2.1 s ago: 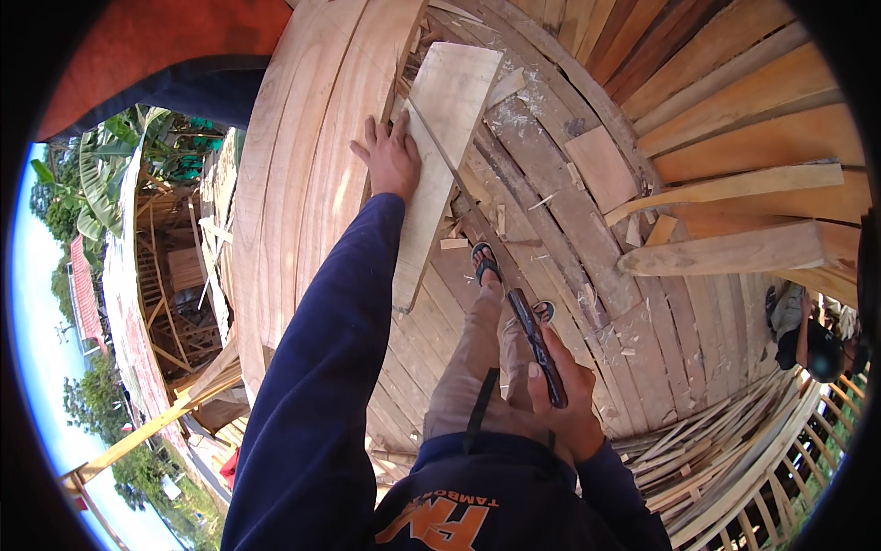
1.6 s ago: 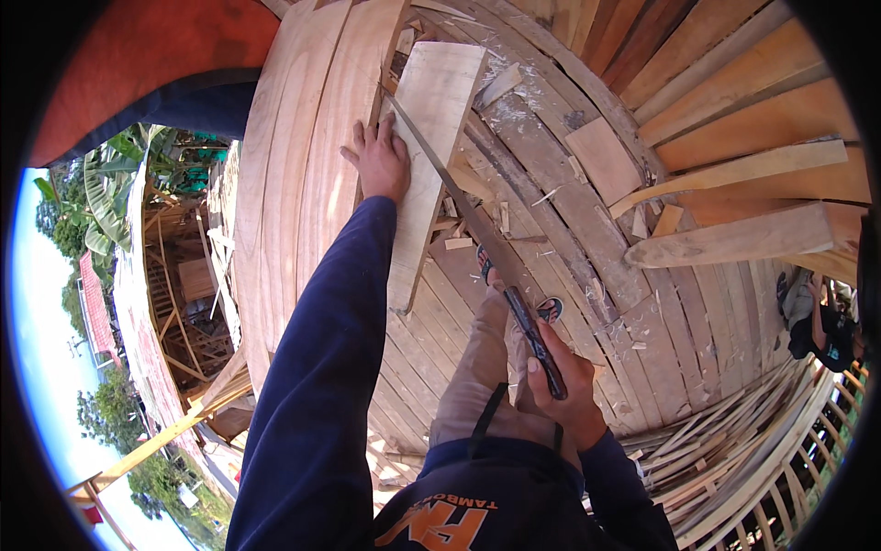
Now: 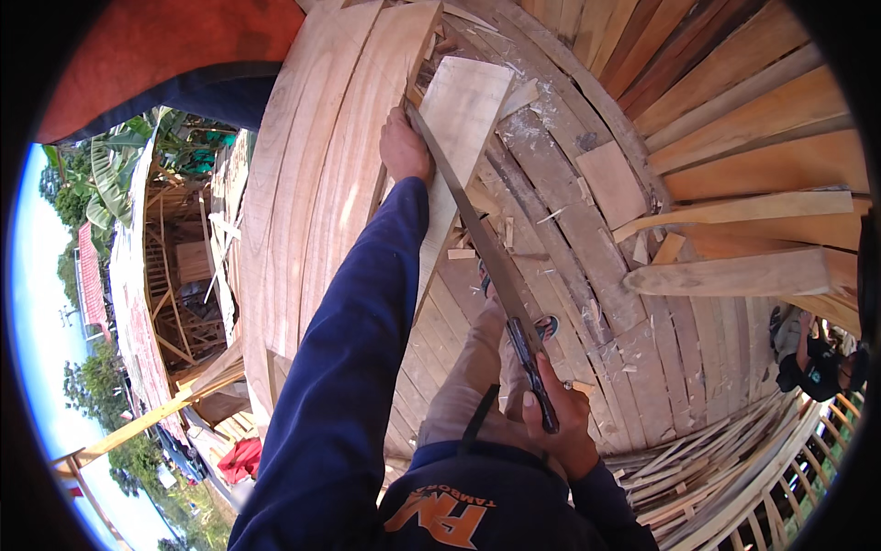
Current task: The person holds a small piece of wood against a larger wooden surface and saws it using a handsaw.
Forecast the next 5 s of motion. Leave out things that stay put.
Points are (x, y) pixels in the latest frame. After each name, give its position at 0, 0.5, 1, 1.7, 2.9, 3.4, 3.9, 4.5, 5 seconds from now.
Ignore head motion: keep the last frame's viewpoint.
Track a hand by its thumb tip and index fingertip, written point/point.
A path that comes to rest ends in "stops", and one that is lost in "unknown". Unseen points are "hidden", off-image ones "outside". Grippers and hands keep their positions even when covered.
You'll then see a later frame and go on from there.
handsaw with dark handle: (493, 264) (486, 256) (495, 265) (490, 254) (478, 236) (470, 242) (478, 226) (489, 229) (487, 204)
short pale wooden board: (449, 163) (447, 161) (442, 170) (437, 171) (449, 166) (446, 170) (456, 164) (435, 176) (394, 149)
left hand: (412, 118)/(406, 121) (410, 120)/(404, 122) (408, 117)/(402, 123) (409, 114)/(400, 127) (413, 115)/(407, 124) (416, 141)/(398, 123) (448, 178)/(416, 150) (463, 243)/(424, 177) (416, 219)/(380, 150)
right hand: (526, 398)/(540, 355) (519, 394)/(535, 346) (523, 395)/(540, 351) (521, 384)/(537, 338) (518, 382)/(536, 334) (512, 382)/(530, 332) (525, 390)/(551, 335) (545, 391)/(569, 343) (537, 404)/(574, 348)

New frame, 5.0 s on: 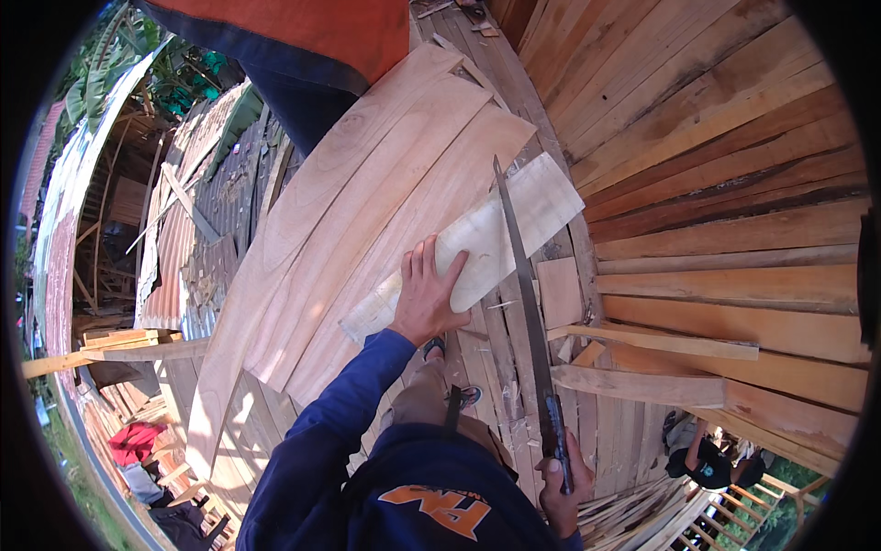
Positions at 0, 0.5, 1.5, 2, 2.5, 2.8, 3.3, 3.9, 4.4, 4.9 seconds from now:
handsaw with dark handle: (535, 331) (455, 317) (557, 325) (611, 333) (584, 298) (520, 301) (513, 304) (514, 296) (520, 293) (522, 289)
short pale wooden board: (471, 253) (372, 276) (457, 281) (480, 257) (485, 264) (483, 273) (482, 274) (486, 266) (485, 273) (485, 274)
long narrow curved plank: (289, 220) (289, 220) (289, 220) (289, 220) (289, 220) (298, 212) (300, 215) (321, 169) (311, 169) (311, 169)
wide pinkish wooden plank: (402, 241) (402, 241) (402, 241) (402, 241) (402, 241) (402, 241) (402, 241) (402, 241) (402, 241) (381, 264)
left hand: (463, 314)/(464, 251) (399, 330)/(367, 278) (466, 344)/(441, 300) (482, 313)/(472, 265) (476, 301)/(460, 263) (320, 220)/(289, 207) (296, 200)/(280, 216) (318, 156)/(300, 171) (283, 411)/(280, 423) (296, 396)/(310, 387)
right hand: (551, 461)/(568, 430) (527, 432)/(535, 396) (615, 427)/(612, 391) (637, 416)/(638, 388) (580, 329)/(577, 322) (527, 261)/(524, 268) (511, 259)/(512, 266) (510, 250)/(511, 257) stops

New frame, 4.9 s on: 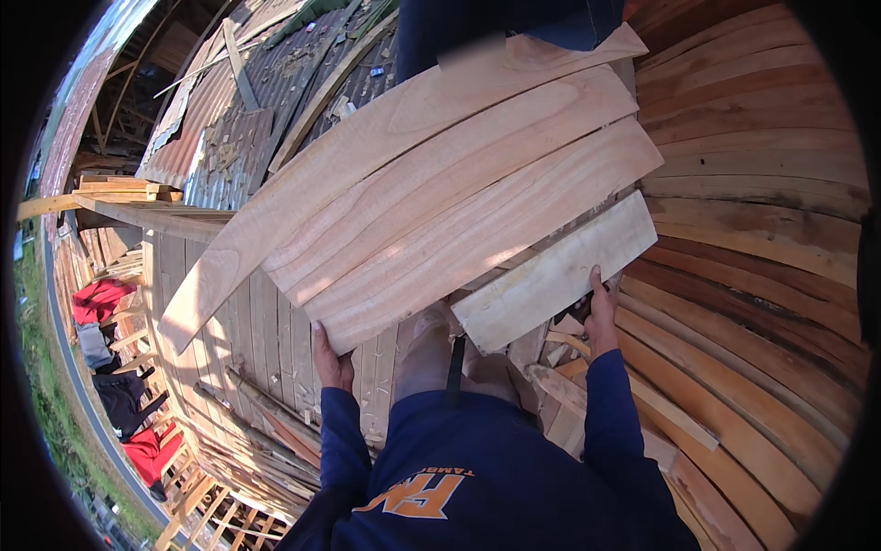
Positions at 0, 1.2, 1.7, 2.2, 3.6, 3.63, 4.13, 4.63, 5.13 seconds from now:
handsaw with dark handle: (584, 306) (576, 325) (627, 379) (591, 359) (631, 323) (630, 315) (647, 274) (647, 270) (647, 265)
short pale wooden board: (556, 275) (574, 267) (570, 263) (569, 261) (568, 269) stops
wide pinkish wooden plank: (485, 231) (561, 185) stops
left hand: (314, 323)/(328, 314) (536, 309)/(542, 258) (569, 256)/(560, 232) (582, 224)/(576, 216) (589, 224)/(578, 219) (589, 224)/(579, 219) (585, 226)/(575, 220) (590, 228)/(579, 222) (580, 227)/(577, 219)
right hand: (598, 266)/(590, 276) (589, 327)/(594, 325) (579, 464)/(602, 451) (549, 434)/(578, 416) (586, 407)/(614, 379) (586, 395)/(611, 368) (624, 320)/(632, 303) (635, 305)/(640, 292) (628, 297)/(637, 285)

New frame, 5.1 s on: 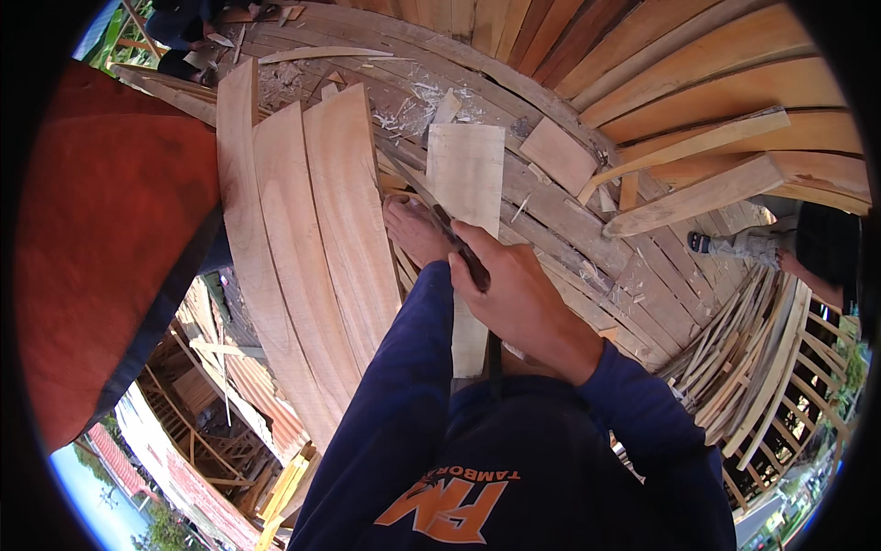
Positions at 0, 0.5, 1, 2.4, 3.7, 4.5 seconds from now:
handsaw with dark handle: (435, 209) (445, 218) (471, 244) (500, 295) (467, 252) (419, 197)
left hand: (418, 202)/(410, 200) (413, 204)/(406, 202) (409, 203)/(400, 200) (436, 242)/(413, 223) (439, 243)/(426, 218) (444, 250)/(420, 230)
right hand: (457, 263)/(458, 227) (478, 290)/(475, 246) (514, 332)/(516, 285) (560, 397)/(567, 346) (512, 335)/(514, 282) (438, 257)/(437, 215)

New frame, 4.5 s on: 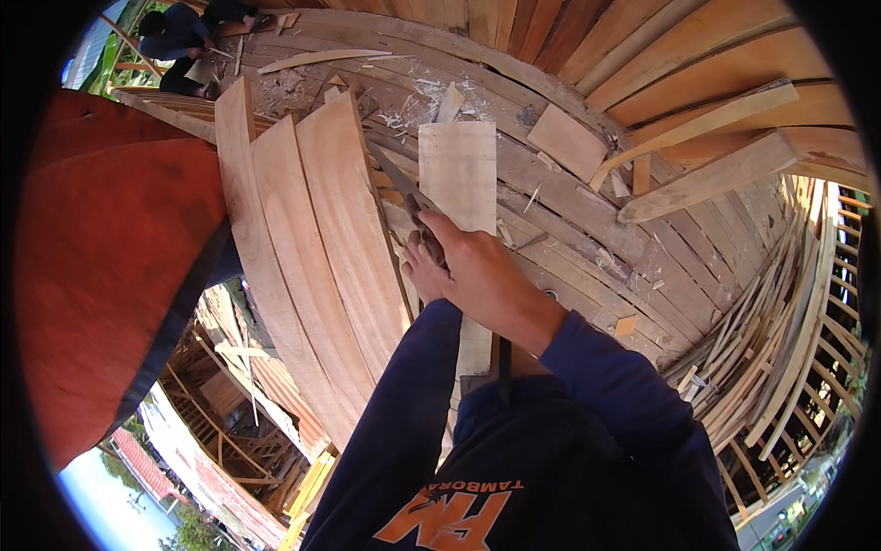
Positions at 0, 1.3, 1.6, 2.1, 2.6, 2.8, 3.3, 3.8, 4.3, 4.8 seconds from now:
handsaw with dark handle: (410, 201) (415, 202) (483, 290) (471, 274) (439, 226) (456, 251) (490, 279) (487, 287) (486, 292) (473, 286)
short pale wooden board: (463, 223) (477, 213) (470, 233) (476, 229) (474, 232) stops
left hand: (449, 248)/(426, 230) (456, 236)/(440, 213) (446, 239)/(431, 216) stops
right hand: (432, 260)/(430, 218) (440, 234)/(439, 198) (551, 387)/(542, 345) (527, 356)/(519, 311) (474, 278)/(464, 241) (503, 327)/(494, 279) (549, 378)/(544, 324) (551, 381)/(538, 331) (555, 393)/(549, 346) (531, 371)/(521, 323)

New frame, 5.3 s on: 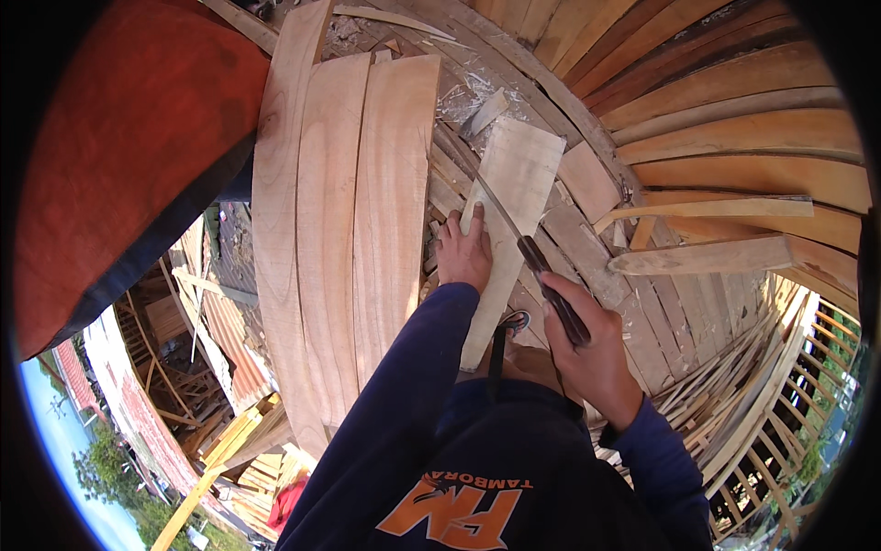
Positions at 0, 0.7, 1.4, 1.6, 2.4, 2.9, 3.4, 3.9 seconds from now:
handsaw with dark handle: (520, 240) (520, 235) (520, 243) (511, 217) (495, 176) (494, 186) (502, 193) (502, 209)
right hand: (547, 314)/(547, 277) (542, 292)/(540, 269) (541, 308)/(540, 289) (532, 259)/(530, 241) (516, 219)/(512, 203) (515, 229)/(511, 212) (510, 229)/(514, 215) (523, 250)/(520, 231)

